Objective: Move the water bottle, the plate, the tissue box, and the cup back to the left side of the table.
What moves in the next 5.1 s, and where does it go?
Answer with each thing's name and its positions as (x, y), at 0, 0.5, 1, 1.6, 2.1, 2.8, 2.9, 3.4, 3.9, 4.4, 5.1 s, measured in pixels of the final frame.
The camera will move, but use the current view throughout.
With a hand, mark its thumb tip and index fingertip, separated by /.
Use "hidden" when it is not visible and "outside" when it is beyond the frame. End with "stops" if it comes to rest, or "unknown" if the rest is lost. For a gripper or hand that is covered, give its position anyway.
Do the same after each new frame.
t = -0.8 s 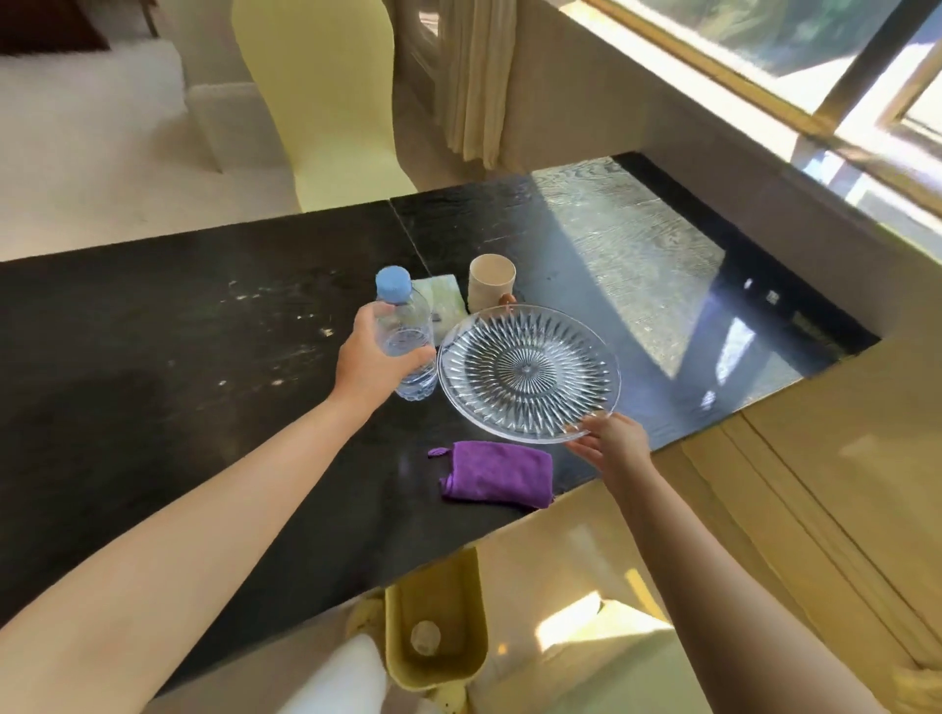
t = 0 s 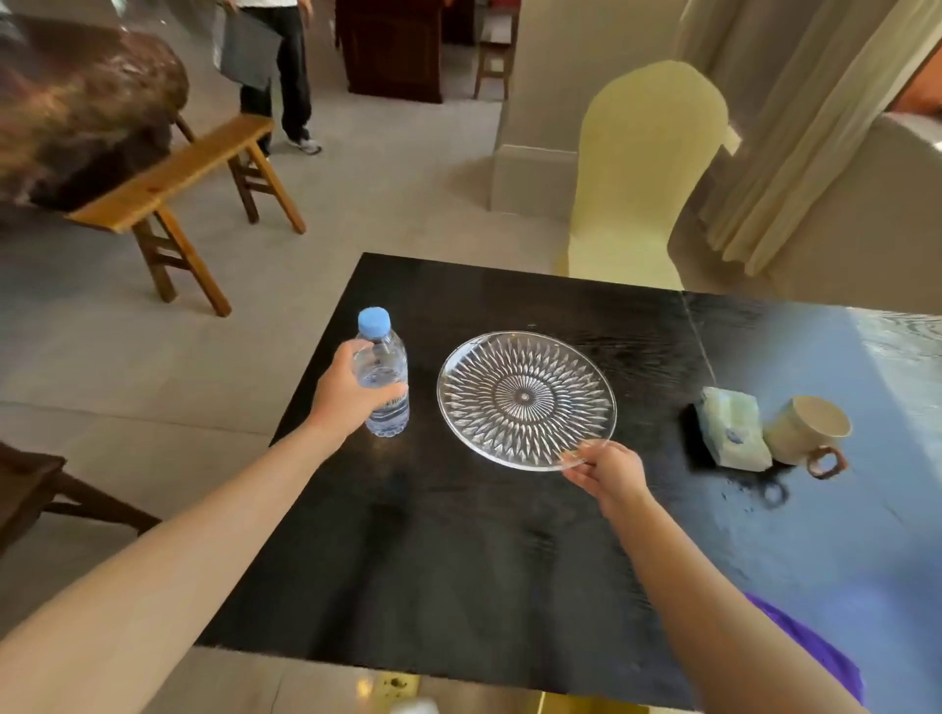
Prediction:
clear water bottle with blue cap: (381, 375) (342, 354) (378, 353) (393, 352) stops
clear patterned glass plate: (525, 399) (491, 401) (521, 422) (536, 423) stops
pale green tissue pack: (733, 428) (733, 428) (733, 428) (733, 428) (733, 428) (733, 428) (733, 428) (730, 427) (692, 388) (519, 392) (377, 435)
beige mug with brown handle: (805, 431) (805, 431) (805, 431) (805, 431) (805, 431) (805, 431) (805, 431) (800, 425) (756, 373) (597, 325) (445, 376)
left hand: (405, 385)/(372, 344) (357, 360)/(333, 329) (391, 355)/(373, 327) (409, 362)/(383, 334) (458, 415)/(445, 416) (697, 426)/(676, 427) (710, 428)/(688, 430) (718, 429)/(703, 426) (667, 379)/(664, 380) (493, 390)/(487, 394) (353, 438)/(341, 440)
right hand: (580, 457)/(580, 447) (524, 455)/(527, 445) (546, 478)/(550, 471) (557, 488)/(563, 480) (595, 471)/(596, 478) (819, 477)/(831, 489) (829, 468)/(849, 479) (821, 444)/(811, 458) (779, 394)/(771, 407) (622, 340)/(615, 357) (457, 392)/(450, 408)

